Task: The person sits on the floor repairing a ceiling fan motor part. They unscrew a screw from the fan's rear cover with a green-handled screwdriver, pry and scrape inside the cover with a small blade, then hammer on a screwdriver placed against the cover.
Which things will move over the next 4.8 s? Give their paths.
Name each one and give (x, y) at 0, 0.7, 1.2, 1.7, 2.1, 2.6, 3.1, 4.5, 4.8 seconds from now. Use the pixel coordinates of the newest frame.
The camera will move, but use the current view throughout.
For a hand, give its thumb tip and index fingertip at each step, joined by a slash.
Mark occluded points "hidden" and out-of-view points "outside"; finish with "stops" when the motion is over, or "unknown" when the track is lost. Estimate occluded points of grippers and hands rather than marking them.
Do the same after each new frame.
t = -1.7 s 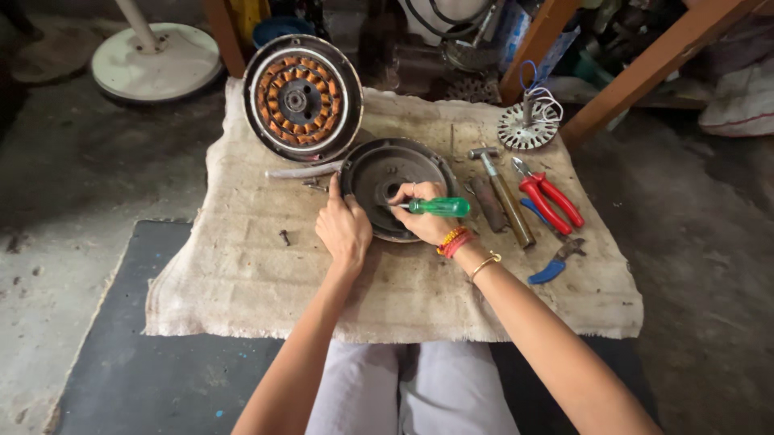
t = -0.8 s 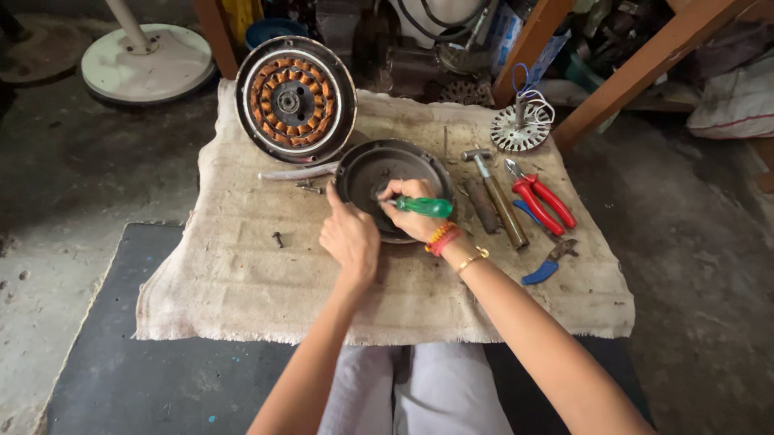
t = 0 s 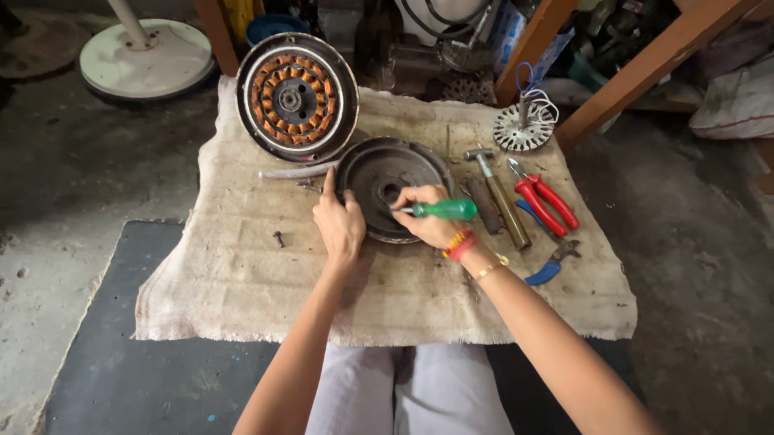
green-handled screwdriver: (435, 210) (426, 206) (424, 195) (425, 183) (430, 197) (444, 203) (444, 192) (454, 203) (485, 213)
left hand: (345, 192)/(329, 168) (348, 193)/(332, 169) (348, 194)/(332, 171) (348, 192)/(333, 168) (348, 194)/(333, 171) (348, 194)/(332, 171) (349, 193)/(333, 170) (348, 194)/(332, 170) (358, 199)/(342, 193)
right hand: (392, 210)/(394, 205) (387, 203)/(388, 200) (388, 201)/(390, 197) (387, 204)/(393, 199) (393, 210)/(395, 208) (400, 215)/(403, 211) (414, 213)/(416, 208) (413, 224)/(412, 218) (445, 206)/(442, 202)

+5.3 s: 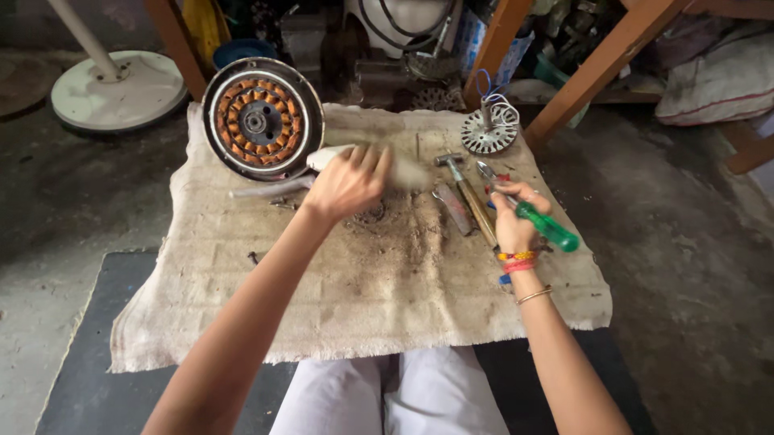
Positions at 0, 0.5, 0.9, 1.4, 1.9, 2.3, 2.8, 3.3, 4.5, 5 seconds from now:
green-handled screwdriver: (532, 216) (529, 222) (530, 227) (517, 231) (433, 223) (431, 208) (422, 218) stops
round fan motor cover with dark interior: (369, 167) (391, 147) (398, 163) (369, 206) (373, 204) (375, 203) (378, 203) stops
left hand: (377, 170)/(384, 143) (373, 147)/(376, 135) (369, 153)/(368, 147) (324, 202)/(308, 213) (321, 204)/(313, 184) (324, 206)/(314, 183) (325, 206)/(316, 185) (331, 203)/(321, 179) stops
right hand: (493, 194)/(498, 189) (495, 198)/(498, 194) (493, 203)/(497, 196) (482, 201)/(484, 193) (394, 232)/(391, 226) (394, 224)/(392, 219) (392, 227)/(392, 222) (383, 220)/(382, 213) (377, 211)/(381, 210) (378, 211)/(383, 209)

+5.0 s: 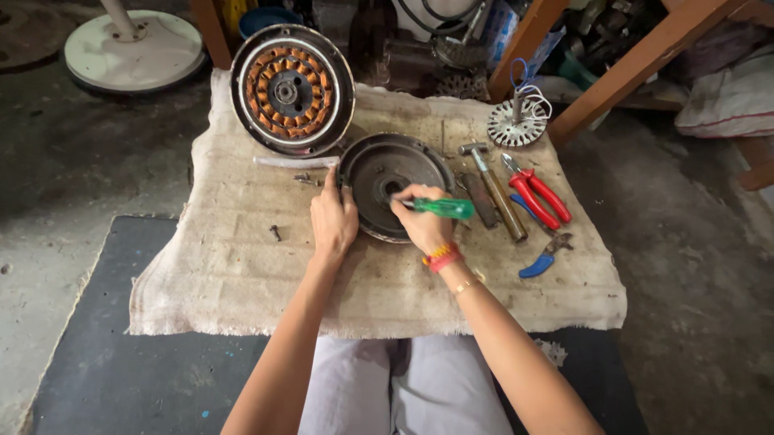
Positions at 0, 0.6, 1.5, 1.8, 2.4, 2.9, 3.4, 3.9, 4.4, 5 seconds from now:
green-handled screwdriver: (433, 207) (424, 210) (430, 195) (429, 190) (425, 184) (422, 181) (415, 178) (422, 167) (417, 168) (425, 160)
left hand: (346, 186)/(334, 165) (351, 209)/(325, 184) (346, 190)/(337, 173) stops
right hand: (391, 198)/(396, 195) (387, 201)/(390, 196) (386, 195)/(390, 193) (383, 186)/(387, 187) (382, 186)/(384, 184) (378, 187)/(378, 185) (375, 185)/(377, 182) (379, 174)/(382, 172) stops

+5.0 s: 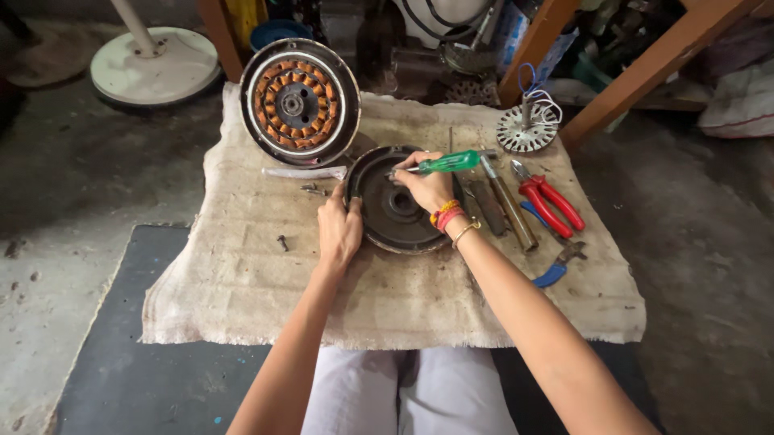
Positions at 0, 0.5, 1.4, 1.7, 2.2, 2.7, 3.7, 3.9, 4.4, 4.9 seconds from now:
green-handled screwdriver: (435, 166) (433, 173) (429, 180) (440, 172) (422, 184) (443, 158) (415, 182) (426, 170) (425, 173) (420, 169)
right hand: (392, 177)/(393, 176) (394, 175)/(395, 174) (402, 179)/(402, 176) (404, 176)/(403, 174) (400, 176)/(400, 174) (398, 174)/(399, 172) (382, 173)/(384, 168) (389, 165)/(392, 163) (378, 178)/(385, 174) (372, 189)/(376, 183)

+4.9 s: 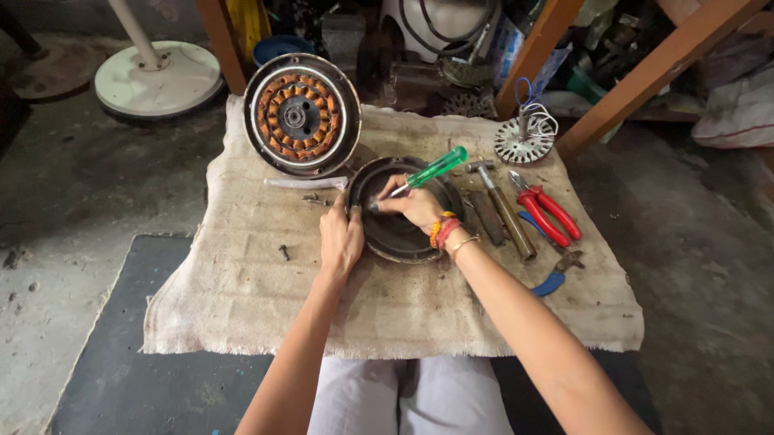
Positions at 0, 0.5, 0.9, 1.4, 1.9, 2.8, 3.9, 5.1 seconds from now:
green-handled screwdriver: (420, 179) (427, 160) (432, 167) (421, 232) (442, 219) (426, 205) (403, 216) (415, 208)
right hand: (371, 199)/(376, 193) (381, 179)/(385, 172) (395, 187)/(390, 175) (413, 229)/(422, 223) (432, 213)/(434, 203) (419, 212)/(419, 200) (405, 208)/(399, 195) (401, 212)/(397, 201)

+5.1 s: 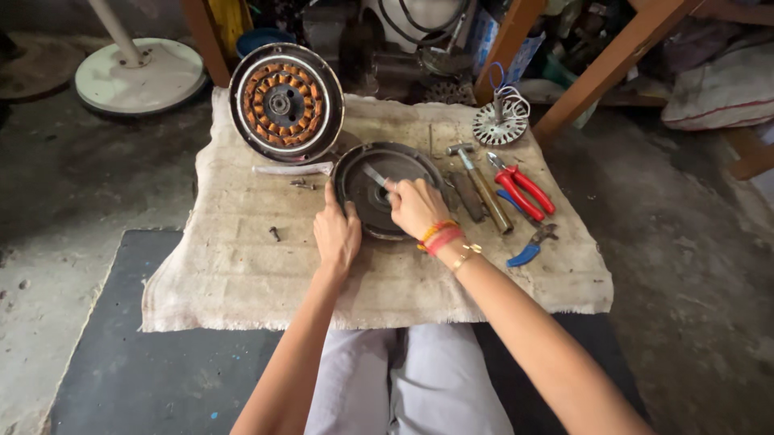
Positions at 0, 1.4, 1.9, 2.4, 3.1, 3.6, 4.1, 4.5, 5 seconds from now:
green-handled screwdriver: (400, 196) (389, 200) (405, 194) (394, 202) (414, 191) (400, 191) (399, 197) (400, 199) (421, 183)
left hand: (349, 204)/(326, 180) (336, 192)/(328, 165) stops
right hand: (388, 200)/(383, 190) (384, 194)/(387, 194) (394, 191)/(394, 181) (394, 203)/(388, 192) (396, 200)/(391, 198) (396, 194)/(391, 186) (397, 197)/(394, 189) (405, 197)/(399, 188) (404, 198)/(401, 194)

